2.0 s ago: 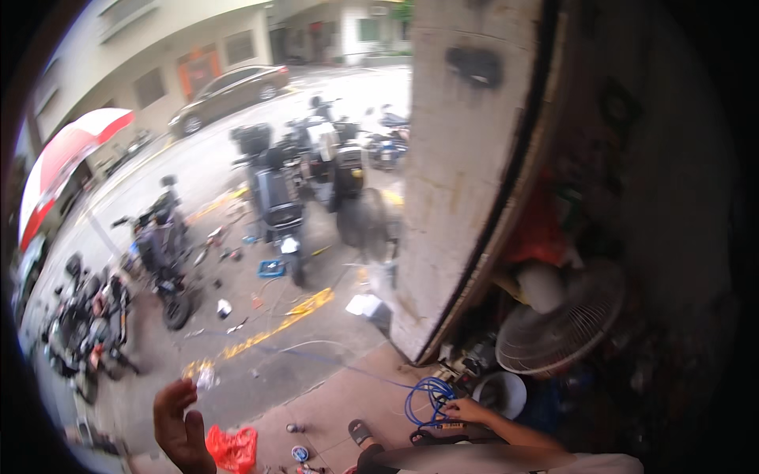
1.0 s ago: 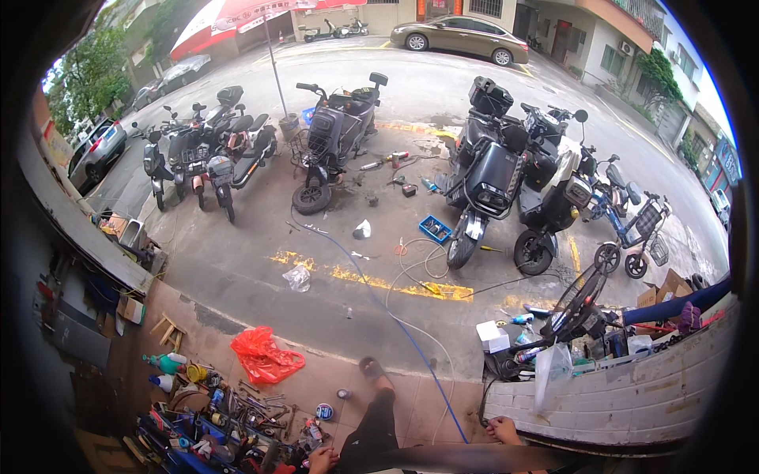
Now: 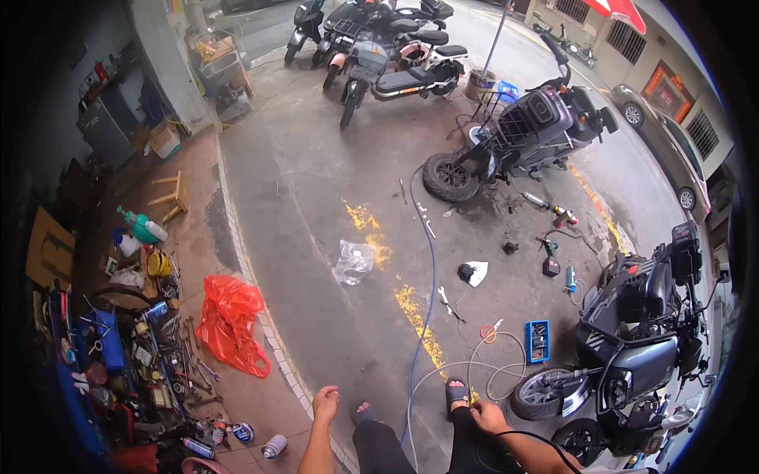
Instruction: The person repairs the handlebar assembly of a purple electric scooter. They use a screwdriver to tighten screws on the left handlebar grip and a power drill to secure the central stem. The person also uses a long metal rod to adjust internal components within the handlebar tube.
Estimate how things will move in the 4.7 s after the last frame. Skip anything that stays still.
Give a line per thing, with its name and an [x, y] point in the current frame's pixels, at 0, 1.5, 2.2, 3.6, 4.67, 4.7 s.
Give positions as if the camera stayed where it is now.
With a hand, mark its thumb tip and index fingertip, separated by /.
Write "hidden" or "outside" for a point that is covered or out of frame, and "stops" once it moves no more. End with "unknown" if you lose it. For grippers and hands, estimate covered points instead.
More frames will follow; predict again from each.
small silver banjo bolt: hidden hidden [596, 324] [613, 145] [586, 82] [588, 82]
left hand: [335, 391]/[336, 386] [502, 403]/[496, 395] [602, 321]/[600, 319] [594, 117]/[591, 116] [585, 82]/[585, 80] [586, 82]/[586, 79]
right hand: [470, 412]/[471, 410] [515, 397]/[507, 394] [594, 329]/[590, 324] [615, 146]/[613, 146] [594, 97]/[593, 95] [593, 96]/[593, 94]

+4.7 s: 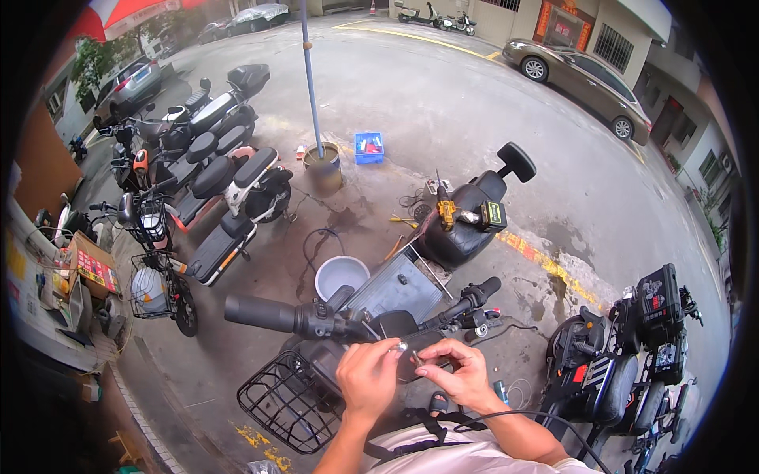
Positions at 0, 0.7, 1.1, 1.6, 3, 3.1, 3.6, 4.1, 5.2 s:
small silver banjo bolt: [402, 346] [424, 341] [431, 338] hidden hidden hidden [438, 300] [429, 292] [453, 302]
black brake hose with metal end fitting: [417, 359] [425, 353] [425, 357] hidden [448, 331] [446, 319] [436, 309] [425, 304] hidden
left hand: [394, 354]/[393, 345] [415, 348]/[415, 336] [419, 351]/[423, 333] [417, 388]/[421, 370] [420, 316]/[418, 308] [427, 296]/[426, 289] [434, 293]/[437, 294] [425, 285]/[430, 288] [438, 299]/[436, 301]
right hand: [422, 373]/[426, 358] [426, 363]/[436, 348] [434, 363]/[439, 347] [422, 384]/[431, 365] [447, 340]/[451, 334] [446, 325]/[450, 321] [439, 311]/[444, 310] [431, 308]/[436, 305] [452, 306]/[456, 291]

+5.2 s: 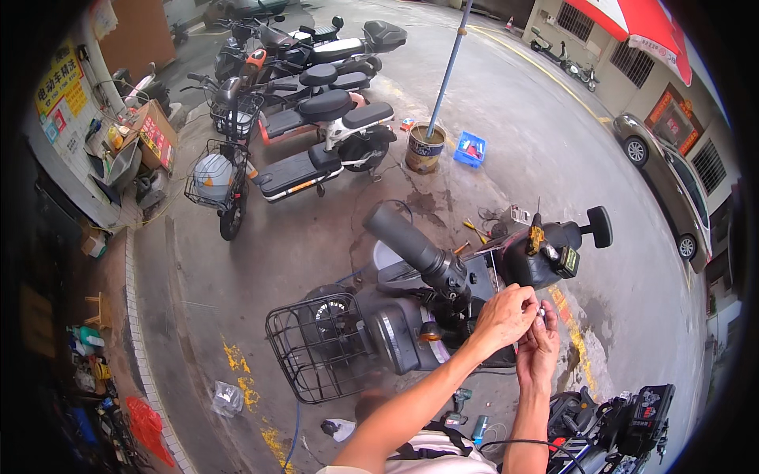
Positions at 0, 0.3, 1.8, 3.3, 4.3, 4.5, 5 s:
small silver banjo bolt: [541, 313] [545, 310] [511, 305] [509, 293] [486, 312] [518, 289] [488, 288]
black brake lever with master cylinder: hidden hidden [391, 297] [401, 318] [416, 311] [414, 311] [422, 315]
black brake hose with metal end fitting: hidden hidden [495, 308] [498, 302] [473, 314] [500, 298] [474, 297]
left hand: [533, 304]/[527, 306] [527, 324]/[535, 300] [389, 286]/[394, 275] [393, 298]/[404, 299] [395, 296]/[420, 291] [391, 296]/[417, 290] [413, 309]/[423, 306]
right hand: [539, 316]/[544, 305] [542, 319]/[545, 317] [515, 303]/[510, 305] [508, 292]/[510, 294] [484, 321]/[488, 315] [516, 291]/[515, 291] [493, 294]/[483, 285]

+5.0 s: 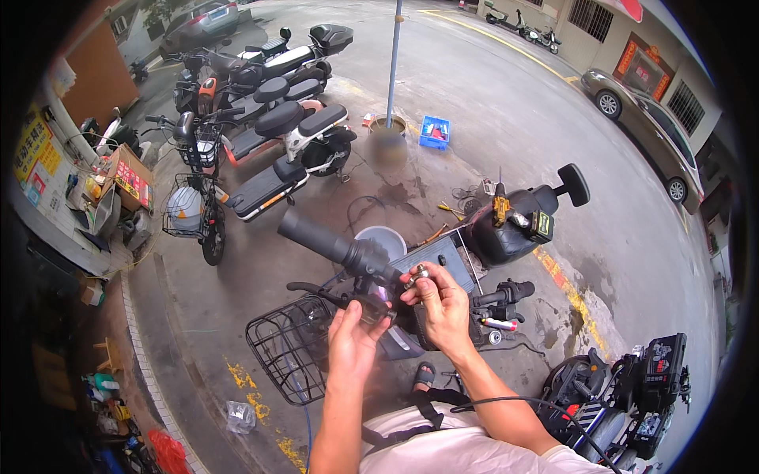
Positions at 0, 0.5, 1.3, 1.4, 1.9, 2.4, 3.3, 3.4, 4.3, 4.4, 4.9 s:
small silver banjo bolt: [421, 271] [397, 300] [393, 308] [384, 303] [391, 301] [385, 304] [386, 300] [386, 299] [430, 277] [443, 274] [464, 278]
black brake lever with master cylinder: [365, 308] [358, 304] [361, 290] [357, 288] [361, 286] [362, 287] [349, 282] [350, 282] [361, 275] [359, 279] [362, 288]
black brake hose with metal end fitting: [408, 283] hidden hidden hidden hidden hidden hidden hidden [417, 286] [427, 284] [448, 283]
left hand: [353, 304]/[366, 299] [346, 298]/[359, 292] [346, 275]/[365, 278] [344, 275]/[364, 276] [347, 271]/[366, 270] [350, 273]/[369, 271] [337, 273]/[361, 272] [340, 273]/[362, 271] [351, 260]/[369, 266] [349, 263]/[370, 269] [346, 272]/[374, 295]
right hand: [426, 277]/[418, 269] [398, 305]/[402, 293] [389, 315]/[389, 297] [385, 313]/[389, 295] [392, 311]/[398, 305] [390, 314]/[399, 314] [388, 313]/[401, 318] [389, 311]/[402, 315] [425, 283]/[425, 277] [441, 277]/[430, 274] [461, 283]/[455, 271]

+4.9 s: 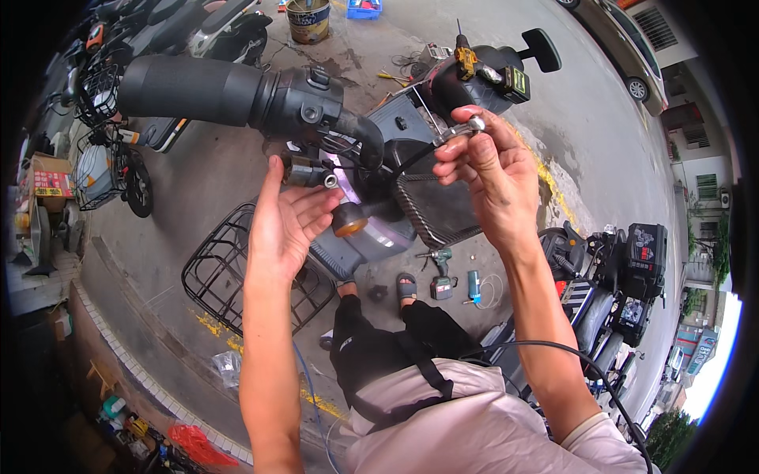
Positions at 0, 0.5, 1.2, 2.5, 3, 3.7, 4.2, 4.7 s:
small silver banjo bolt: [476, 124] [490, 151] hidden hidden [481, 166] [341, 201] [367, 208] [398, 191]
black brake lever with master cylinder: [304, 171] [306, 186] [306, 186] [306, 186] hidden hidden hidden hidden
black brake hose with metal end fitting: [448, 134] [454, 154] hidden hidden [448, 164] hidden hidden hidden
left hand: [274, 152]/[324, 179] [284, 256]/[278, 248] [357, 224]/[356, 224] [358, 214]/[357, 215] [397, 303]/[395, 299] [334, 198]/[331, 186] [352, 209]/[362, 196] [383, 184]/[392, 170]
right hand: [475, 131]/[454, 115] [483, 161]/[467, 136] [524, 190]/[513, 156] [537, 162]/[531, 136] [467, 177]/[466, 154] [360, 232]/[349, 166] [366, 234]/[380, 186] [398, 207]/[396, 193]

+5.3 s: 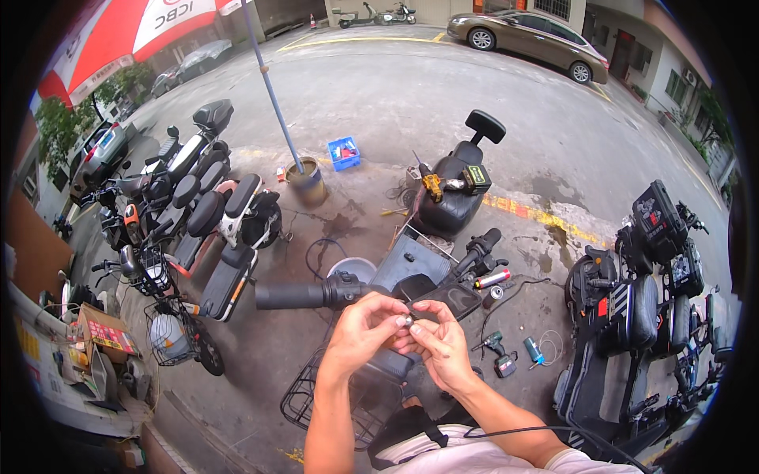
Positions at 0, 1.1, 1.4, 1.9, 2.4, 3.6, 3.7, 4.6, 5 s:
small silver banjo bolt: [407, 320] [377, 349] [372, 327] [382, 332] [383, 337] [373, 338] [372, 337] [375, 336] [379, 337]
black brake lever with master cylinder: hidden [363, 335] [356, 335] [364, 334] [355, 338] [341, 332] stops
left hand: [403, 319]/[404, 311] [348, 332]/[364, 323] [343, 326]/[355, 316] [346, 322]/[349, 313] [339, 325]/[345, 314] [359, 333]/[353, 319] [357, 332]/[355, 320] [359, 329]/[363, 320] [359, 330]/[366, 320]
right hand: [418, 320]/[411, 316] [382, 355]/[380, 350] [379, 335]/[382, 329] [382, 337]/[386, 330] [375, 341]/[384, 333] [376, 343]/[380, 339] [377, 344]/[380, 339] [388, 329]/[381, 352] [390, 332]/[389, 351]

